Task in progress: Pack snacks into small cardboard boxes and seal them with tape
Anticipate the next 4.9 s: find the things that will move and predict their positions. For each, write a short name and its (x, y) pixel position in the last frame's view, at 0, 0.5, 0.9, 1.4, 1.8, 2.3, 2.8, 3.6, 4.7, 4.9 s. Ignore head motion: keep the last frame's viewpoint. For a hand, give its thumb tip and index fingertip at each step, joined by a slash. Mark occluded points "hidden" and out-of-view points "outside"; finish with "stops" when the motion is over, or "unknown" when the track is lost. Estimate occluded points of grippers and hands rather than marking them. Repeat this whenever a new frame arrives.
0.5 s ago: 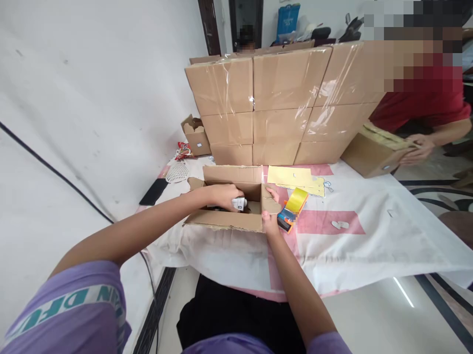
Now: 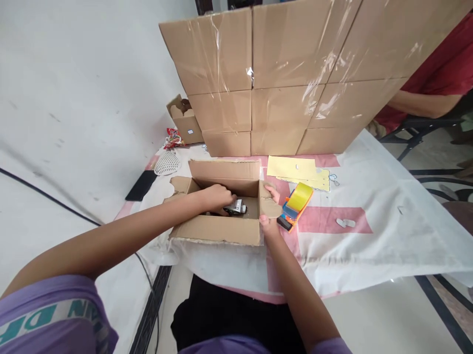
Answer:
orange and blue tape dispenser with yellow roll: (295, 206) (295, 206) (295, 206) (295, 206) (293, 207) (292, 207) (287, 208) (283, 217) (282, 224) (285, 222)
left hand: (226, 214)/(228, 206) (161, 199)/(154, 181) (191, 225)/(197, 198) (195, 204)/(194, 192) (214, 215)/(216, 200) (214, 215)/(217, 203) (213, 218)/(214, 202) (216, 212)/(222, 205) (282, 240)/(285, 246) (283, 248)/(286, 255)
right hand: (260, 215)/(266, 187) (267, 221)/(274, 181) (265, 212)/(246, 196) (260, 205)/(250, 189) (303, 196)/(315, 191) (294, 198)/(292, 195) (297, 200)/(289, 199) (294, 205)/(285, 211) (300, 211)/(285, 224) (301, 212)/(283, 222)

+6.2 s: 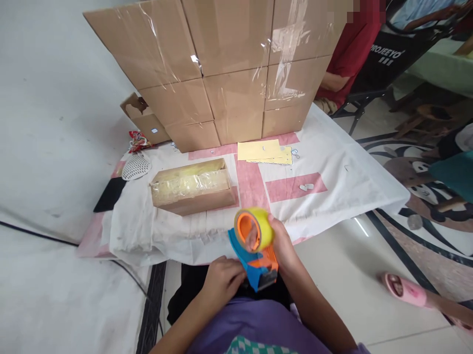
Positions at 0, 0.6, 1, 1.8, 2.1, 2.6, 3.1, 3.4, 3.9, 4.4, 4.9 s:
orange and blue tape dispenser with yellow roll: (254, 246) (282, 176) (281, 170) stops
strip of clear tape: (235, 241) (205, 243) (192, 235) (173, 170) (183, 177) (190, 179) (190, 181) (191, 179) (193, 181) (193, 181) hidden
small blue-edged white sticker: hidden hidden hidden hidden hidden hidden hidden hidden (294, 151) (294, 149) (241, 171)
left hand: (240, 266)/(241, 278) (203, 241)/(207, 243) (189, 221)/(194, 226) (175, 190)/(172, 179) (175, 191)/(174, 180) (180, 194)/(187, 187) (183, 198)/(187, 191) (184, 199)/(190, 193) (189, 203)/(189, 197) (192, 203)/(190, 194) (204, 200)/(200, 194)
right hand: (269, 210)/(262, 236) (287, 153)/(281, 167) (235, 196)/(237, 194) (171, 158)/(177, 163) (179, 164)/(186, 168) (187, 168)/(191, 171) (187, 168)/(191, 170) (187, 170)/(194, 159) (282, 134)/(281, 137) (297, 149)/(297, 149) (246, 168)/(249, 164)

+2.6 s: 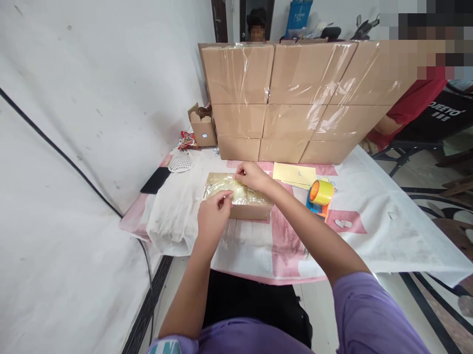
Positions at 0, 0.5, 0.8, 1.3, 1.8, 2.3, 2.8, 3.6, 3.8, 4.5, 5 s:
small cardboard box (first): (237, 196) (238, 195) (238, 195) (238, 193) (240, 192) (239, 192) (239, 192) (239, 192) (239, 192) (225, 195) (221, 198)
small blue-edged white sticker: hidden hidden hidden (334, 184) (334, 182) (298, 192) (279, 211) (276, 215) (273, 213) (273, 197) (273, 194)
left hand: (228, 198)/(234, 193) (229, 202)/(232, 197) (230, 203)/(236, 199) (232, 208)/(234, 203) (233, 209)/(235, 201) (253, 209)/(251, 203) (273, 215)/(268, 220) (271, 221)/(269, 216) (265, 216)/(267, 216) (195, 202)/(194, 204) (200, 196)/(201, 195)
right hand: (234, 176)/(237, 180) (234, 176)/(237, 178) (234, 177)/(241, 170) (325, 165)/(323, 168) (335, 182)/(336, 182) (298, 190)/(300, 187) (280, 208)/(283, 207) (277, 217)/(279, 215) (278, 217)/(280, 215) (271, 201)/(269, 195) (269, 197)/(273, 192)

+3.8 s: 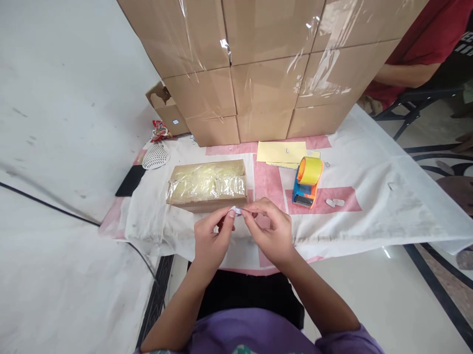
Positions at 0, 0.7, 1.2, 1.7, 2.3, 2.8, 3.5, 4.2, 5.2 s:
small blue-edged white sticker: (236, 210) (248, 186) (248, 185) (245, 189) hidden hidden (248, 180) (240, 186) (380, 138)
left hand: (234, 213)/(238, 211) (168, 200)/(169, 202) (175, 192)/(178, 191) (181, 193)/(182, 191) (182, 193)/(180, 192) (181, 201)/(182, 203) stops
right hand: (246, 213)/(246, 212) (251, 189)/(248, 183) (248, 185)/(253, 178) (248, 187)/(243, 186) (245, 209)/(248, 168) (245, 201)/(247, 181) (258, 183)/(248, 180) (250, 182)/(248, 181) (254, 186)/(252, 169)

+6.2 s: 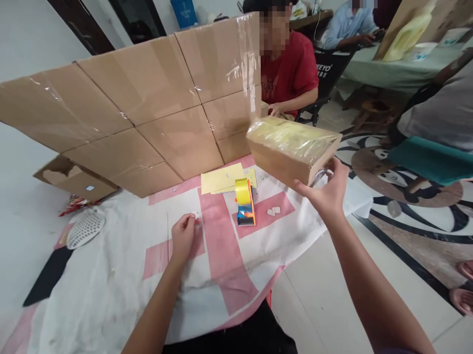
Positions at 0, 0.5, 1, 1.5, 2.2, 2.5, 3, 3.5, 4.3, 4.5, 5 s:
small cardboard box (first): (293, 150) (283, 130) (284, 136) (284, 136) (284, 136) (284, 136) (284, 136) hidden hidden hidden hidden
small cardboard box (second): (76, 179) (76, 179) (76, 179) (76, 179) (76, 179) (67, 178) (56, 182) (34, 258) (115, 257) stops
red snack packet: (74, 205) (74, 205) (74, 205) (74, 205) (70, 200) (68, 198) (46, 197) (43, 297) (105, 213) (99, 236) (81, 262)
left hand: (195, 216)/(198, 220) (200, 214)/(203, 221) (206, 192)/(208, 190) (203, 194)/(210, 187) unknown
right hand: (295, 182)/(325, 158) (271, 153)/(301, 143) (273, 170)/(289, 158) (277, 169)/(288, 162) (97, 198)/(96, 192) (82, 186)/(94, 167) (71, 196)/(74, 168) (96, 284)/(66, 260) (143, 305)/(131, 274) (177, 288)/(169, 288) (164, 220)/(173, 216)

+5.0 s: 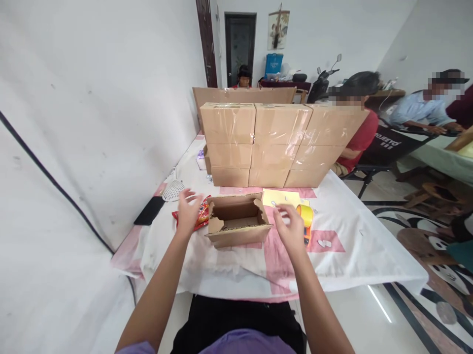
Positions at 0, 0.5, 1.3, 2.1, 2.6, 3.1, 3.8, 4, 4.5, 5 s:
orange and blue tape dispenser with yellow roll: (305, 222) (305, 222) (305, 222) (305, 222) (305, 222) (305, 222) (305, 222) (305, 222) (296, 228) (288, 235)
red snack packet: (194, 214) (194, 214) (176, 214) (238, 215) (238, 215) hidden hidden hidden hidden hidden
left hand: (202, 199)/(190, 190) (208, 218)/(205, 207) (174, 220)/(166, 218) (215, 209)/(209, 198) (214, 254)/(218, 218) (218, 217)/(216, 210) (239, 232)/(244, 216) (238, 233)/(242, 219) (257, 240)/(257, 233) (289, 246)/(290, 254)
right hand: (273, 212)/(273, 211) (276, 212)/(275, 213) (305, 218)/(301, 217) (285, 212)/(281, 208) (262, 221)/(258, 210) (261, 207)/(254, 213) (293, 216)/(291, 207) (318, 219)/(320, 218) (303, 222)/(294, 220) (300, 234)/(286, 235)

